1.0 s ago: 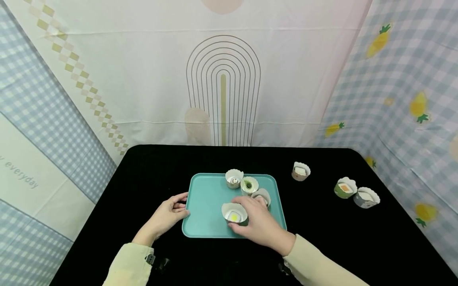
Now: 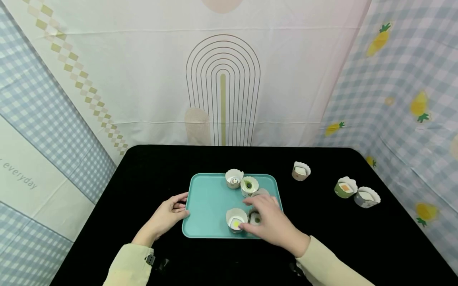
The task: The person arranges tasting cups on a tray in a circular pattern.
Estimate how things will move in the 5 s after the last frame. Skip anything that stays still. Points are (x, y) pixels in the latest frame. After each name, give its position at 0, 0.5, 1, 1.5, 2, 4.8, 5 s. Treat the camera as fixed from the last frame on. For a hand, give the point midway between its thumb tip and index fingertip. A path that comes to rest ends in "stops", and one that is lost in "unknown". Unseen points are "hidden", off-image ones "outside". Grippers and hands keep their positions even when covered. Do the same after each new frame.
blue-gray paper cup with white sample: (367, 197) (367, 197) (367, 197) (367, 197) (367, 197) (366, 184) (355, 178)
right hand: (242, 213) (262, 214) (262, 213) (306, 193) (354, 180) (358, 184) (348, 177)

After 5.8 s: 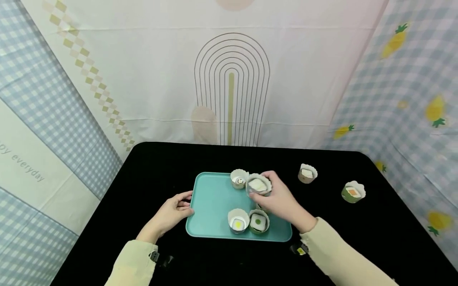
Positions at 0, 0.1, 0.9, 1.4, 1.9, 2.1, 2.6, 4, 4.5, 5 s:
blue-gray paper cup with white sample: (258, 186) (252, 189) (227, 196) (226, 197) (225, 198) (225, 201) (225, 201) (220, 210) stops
right hand: (256, 186) (249, 188) (226, 196) (225, 197) (224, 198) (224, 199) (226, 196) (221, 206) (229, 195) (269, 179)

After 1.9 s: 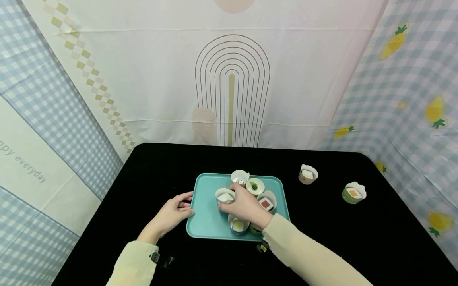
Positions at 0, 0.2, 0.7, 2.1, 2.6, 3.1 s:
blue-gray paper cup with white sample: (225, 199) (225, 202) (226, 202) (221, 211) stops
right hand: (224, 199) (224, 200) (227, 197) (222, 207) (230, 196) (269, 180)

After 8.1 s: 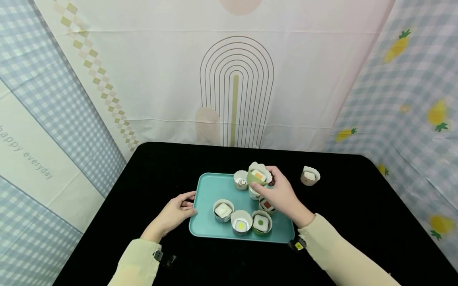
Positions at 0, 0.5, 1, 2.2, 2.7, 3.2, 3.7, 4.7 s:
green paper cup with orange-topped sample: (259, 176) (245, 178) (230, 186) (221, 185) (219, 190) (218, 192) (217, 194) (214, 197)
right hand: (257, 175) (242, 179) (229, 188) (222, 185) (221, 188) (221, 188) (221, 190) (227, 185)

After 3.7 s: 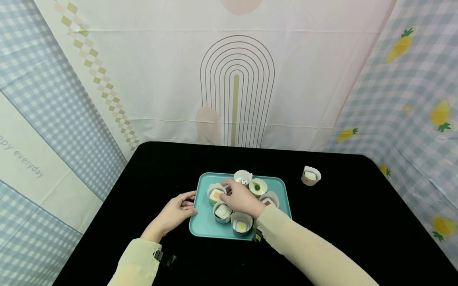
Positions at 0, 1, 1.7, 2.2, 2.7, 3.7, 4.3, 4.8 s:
right hand: (221, 190) (227, 185) (276, 176) (308, 171) (315, 170) (308, 174) (304, 177) (305, 177)

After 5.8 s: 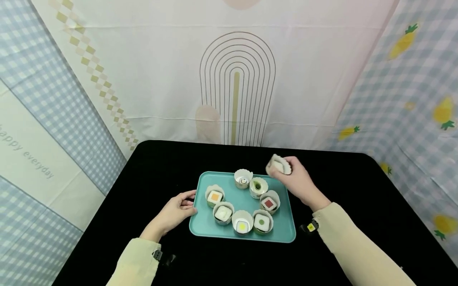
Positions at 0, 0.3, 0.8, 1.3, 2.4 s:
tan paper cup with white sample: (278, 167) (251, 174) (231, 174) (225, 175) (227, 184)
right hand: (276, 166) (248, 175) (230, 176) (223, 175) (226, 180)

